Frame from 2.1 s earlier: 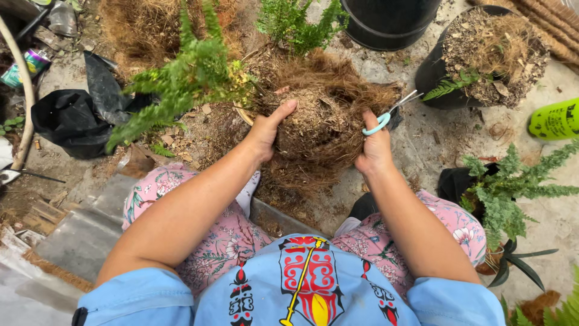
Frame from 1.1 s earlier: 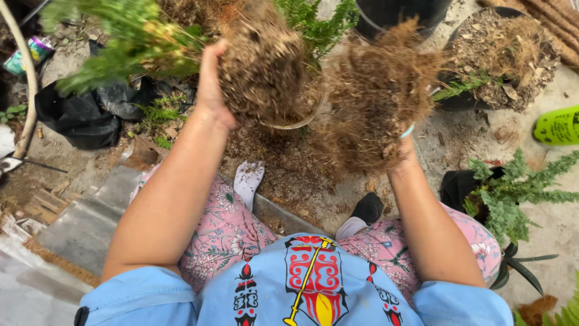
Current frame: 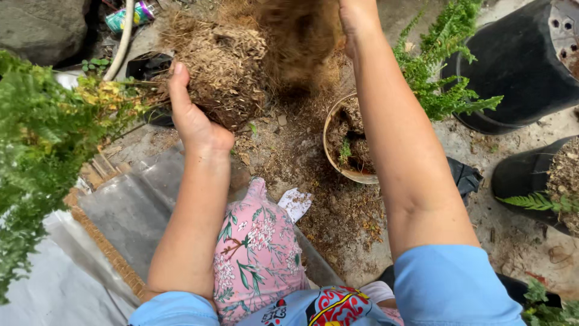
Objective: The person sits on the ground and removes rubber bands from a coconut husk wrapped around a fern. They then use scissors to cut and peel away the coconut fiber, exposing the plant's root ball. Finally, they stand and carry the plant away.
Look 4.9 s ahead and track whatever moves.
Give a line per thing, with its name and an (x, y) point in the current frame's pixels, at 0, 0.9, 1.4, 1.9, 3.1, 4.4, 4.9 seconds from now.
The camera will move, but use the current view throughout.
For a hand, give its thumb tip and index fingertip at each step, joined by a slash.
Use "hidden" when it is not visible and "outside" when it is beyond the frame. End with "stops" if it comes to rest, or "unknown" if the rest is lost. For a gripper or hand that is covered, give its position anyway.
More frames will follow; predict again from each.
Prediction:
fern with yellowed leaves and large root ball: (122, 104) (355, 119) (364, 126) (323, 105) (318, 110) (363, 118) (363, 118)
light blue scissors: hidden (383, 235) (350, 249) (359, 246) stops
pale green fern with small root ball: (547, 308) (547, 308) (547, 308) (547, 308) (540, 325) outside (436, 147)
left hand: (178, 68)/(188, 56) (350, 110)/(357, 106) (351, 154)/(354, 125) (326, 131)/(321, 100) (273, 128)/(273, 115) (306, 123)/(310, 107) (325, 118)/(317, 100)
right hand: outside (380, 245)/(391, 235) (342, 253)/(349, 241) (429, 248)/(434, 243) (501, 287)/(518, 308) (545, 268)/(567, 272) (369, 161)/(385, 152)

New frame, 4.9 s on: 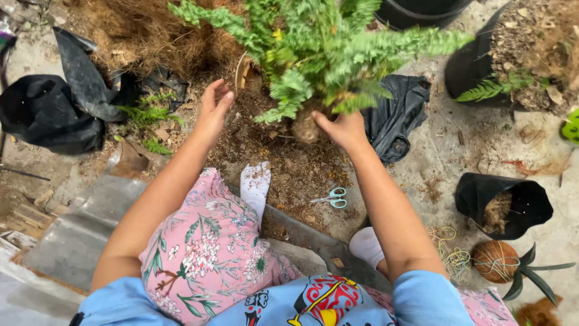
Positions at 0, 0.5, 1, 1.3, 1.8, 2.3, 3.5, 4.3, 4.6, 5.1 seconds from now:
fern with yellowed leaves and large root ball: (271, 68) (271, 67) (222, 88) (214, 110) (241, 154) (422, 102) outside outside outside outside
pale green fern with small root ball: (348, 72) (326, 52) (325, 26) outside (486, 7) hidden hidden hidden hidden hidden
round brown pot with soil and fern: (276, 100) (276, 100) (285, 108) (308, 85) (362, 143) outside hidden outside outside outside
left hand: (241, 82)/(229, 64) (255, 76)/(252, 76) (252, 89)/(253, 89) (251, 98)/(252, 101) (248, 135)/(249, 138) (371, 113)/(358, 117) outside outside outside outside
right hand: (305, 110)/(322, 94) (317, 88)/(335, 70) (285, 113)/(298, 95) (303, 101)/(316, 75) (362, 173)/(394, 138) outside unknown

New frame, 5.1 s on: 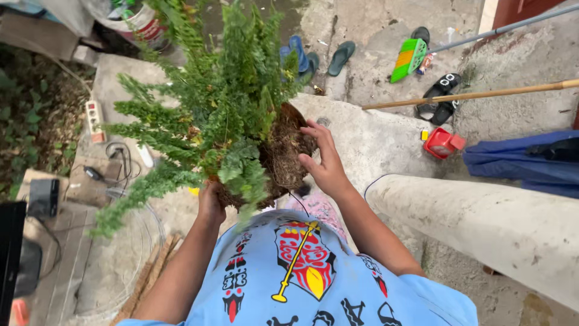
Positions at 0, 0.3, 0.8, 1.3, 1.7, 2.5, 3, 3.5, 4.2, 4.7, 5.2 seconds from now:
fern with yellowed leaves and large root ball: (204, 158) (203, 123) (185, 76) (173, 26) (202, 7) outside outside outside (310, 44) (317, 51) (290, 30)
pale green fern with small root ball: (262, 113) (270, 46) outside outside outside outside outside outside outside outside outside
round brown pot with soil and fern: (261, 154) (275, 98) (250, 35) outside outside outside outside outside (316, 5) (319, 12) outside
left hand: (220, 176)/(221, 170) (224, 124)/(233, 119) (213, 83)/(225, 83) (204, 46)/(216, 50) (228, 30)/(238, 33) outside outside outside (346, 46)/(333, 55) (349, 51)/(336, 57) (324, 34)/(312, 40)
right hand: (298, 159)/(303, 130) (304, 99)/(307, 70) (279, 30)/(278, 1) outside outside outside outside outside outside outside outside

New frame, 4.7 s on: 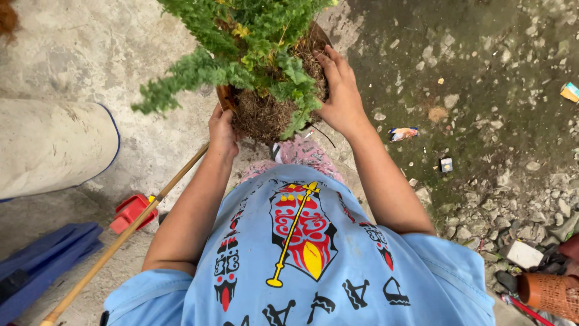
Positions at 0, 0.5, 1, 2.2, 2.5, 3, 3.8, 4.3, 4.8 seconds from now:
fern with yellowed leaves and large root ball: (246, 72) (285, 51) (366, 14) outside outside outside outside outside outside
pale green fern with small root ball: (289, 41) (353, 29) outside outside outside outside outside outside outside
round brown pot with soil and fern: (276, 77) (323, 66) (416, 33) outside outside outside outside outside outside
left hand: (232, 112)/(234, 98) (265, 92)/(268, 79) (348, 41)/(352, 35) outside outside outside outside outside outside
right hand: (313, 99)/(318, 54) (353, 92)/(376, 50) (441, 49)/(475, 13) outside outside outside outside outside outside

